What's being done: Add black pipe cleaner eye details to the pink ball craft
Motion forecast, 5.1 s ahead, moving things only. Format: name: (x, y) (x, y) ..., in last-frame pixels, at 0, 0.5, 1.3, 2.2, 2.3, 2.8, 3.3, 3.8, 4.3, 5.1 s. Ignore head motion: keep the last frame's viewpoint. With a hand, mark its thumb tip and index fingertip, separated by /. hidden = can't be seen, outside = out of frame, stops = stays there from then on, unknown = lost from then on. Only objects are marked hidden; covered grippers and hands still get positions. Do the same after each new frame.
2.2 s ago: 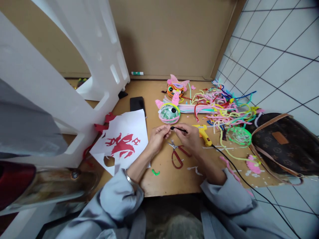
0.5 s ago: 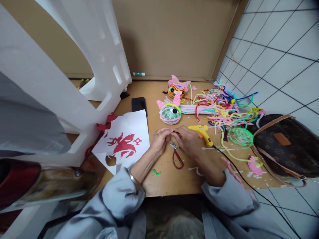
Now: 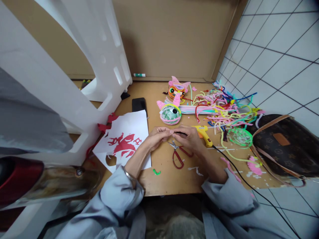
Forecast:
black pipe cleaner: (179, 133) (178, 130) (175, 130) (178, 127) (174, 127) (173, 130) (176, 132) (177, 130) (173, 130) (173, 129)
left hand: (175, 132)/(172, 137) (174, 129)/(172, 131) (172, 127)/(170, 134) (170, 129)/(171, 132) (169, 127)/(170, 130) (171, 130)/(172, 132) (172, 129)/(174, 134) (173, 128)/(174, 135) (176, 131)/(172, 134) (173, 128)/(171, 133)
right hand: (173, 134)/(169, 133) (174, 131)/(170, 129) (176, 130)/(173, 131) (176, 129)/(173, 127) (175, 131)/(171, 126) (171, 133)/(173, 134) (174, 132)/(175, 135) (174, 131)/(174, 131) stops

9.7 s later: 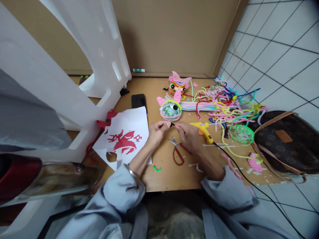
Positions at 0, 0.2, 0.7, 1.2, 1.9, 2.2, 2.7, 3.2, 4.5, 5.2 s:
black pipe cleaner: (173, 125) (172, 125) (169, 123) (174, 123) (169, 123) (170, 123) (172, 123) (171, 125) (171, 130) (164, 122)
left hand: (172, 123)/(169, 130) (171, 122)/(169, 128) (167, 119)/(164, 125) (166, 120)/(166, 124) (163, 118)/(162, 124) (164, 118)/(164, 125) (166, 118)/(165, 124) (169, 120)/(170, 127) (170, 122)/(169, 129) (157, 114)/(158, 122)
right hand: (178, 127)/(173, 129) (176, 129)/(172, 131) (175, 130)/(167, 126) (175, 127)/(170, 122) (174, 129)/(171, 128) (175, 128)/(172, 127) (175, 128)/(175, 126) (172, 132)/(174, 133) (174, 134)/(176, 137) (177, 150)/(179, 148)

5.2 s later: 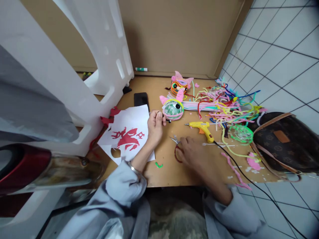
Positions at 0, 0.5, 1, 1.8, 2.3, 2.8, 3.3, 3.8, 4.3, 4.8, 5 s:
black pipe cleaner: (167, 119) (177, 129) (201, 154) (210, 162) (206, 159) (211, 167) (198, 135) (176, 122) (168, 120) (172, 121) (173, 121)
red-handled scissors: (178, 147) (198, 155) (231, 193) (225, 190) (217, 180) (218, 164) (207, 156) (211, 154) stops
left hand: (161, 112)/(162, 119) (174, 122)/(173, 128) (201, 145)/(192, 150) (211, 153)/(201, 158) (205, 153)/(201, 159) (208, 162)/(206, 171) (195, 131)/(189, 136) (174, 118)/(172, 124) (168, 114)/(166, 124) (172, 120)/(171, 125) (172, 120)/(171, 126)
right hand: (179, 148)/(180, 146) (194, 154)/(192, 146) (216, 188)/(211, 178) (208, 180)/(210, 181) (204, 173)/(207, 177) (209, 164)/(209, 161) (206, 156)/(203, 154) (180, 127)/(176, 122) (172, 126)/(171, 122) (172, 124)/(172, 123) (173, 123)/(172, 125)

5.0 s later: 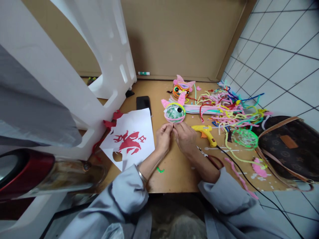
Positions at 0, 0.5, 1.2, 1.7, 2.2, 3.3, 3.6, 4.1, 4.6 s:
black pipe cleaner: (174, 125) (177, 127) (177, 123) (184, 123) (177, 122) (172, 124) (174, 124) (175, 124) (176, 125)
left hand: (173, 123)/(173, 130) (173, 123)/(173, 131) (168, 119)/(173, 129) (168, 120)/(174, 126) (170, 119)/(172, 124) (172, 119)/(170, 126) (173, 120)/(171, 127) (175, 122)/(174, 127) (175, 128)/(176, 130)
right hand: (174, 127)/(173, 129) (175, 126)/(172, 126) (176, 125)/(173, 123) (182, 118)/(180, 123) (177, 121)/(177, 125) (172, 128)/(172, 128) (174, 126)/(173, 126) (178, 124)/(174, 126) (177, 128)/(173, 129)

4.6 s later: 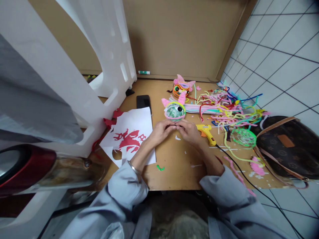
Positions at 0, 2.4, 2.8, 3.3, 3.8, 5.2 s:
left hand: (176, 127)/(176, 128) (176, 121)/(174, 126) (177, 120)/(172, 128) (171, 117)/(168, 126) (171, 117)/(167, 124) (177, 121)/(174, 128)
right hand: (177, 127)/(173, 128) (176, 125)/(175, 122) (174, 127)/(172, 122) (177, 127)/(172, 127) (175, 127)/(172, 127) (175, 125)/(172, 121)

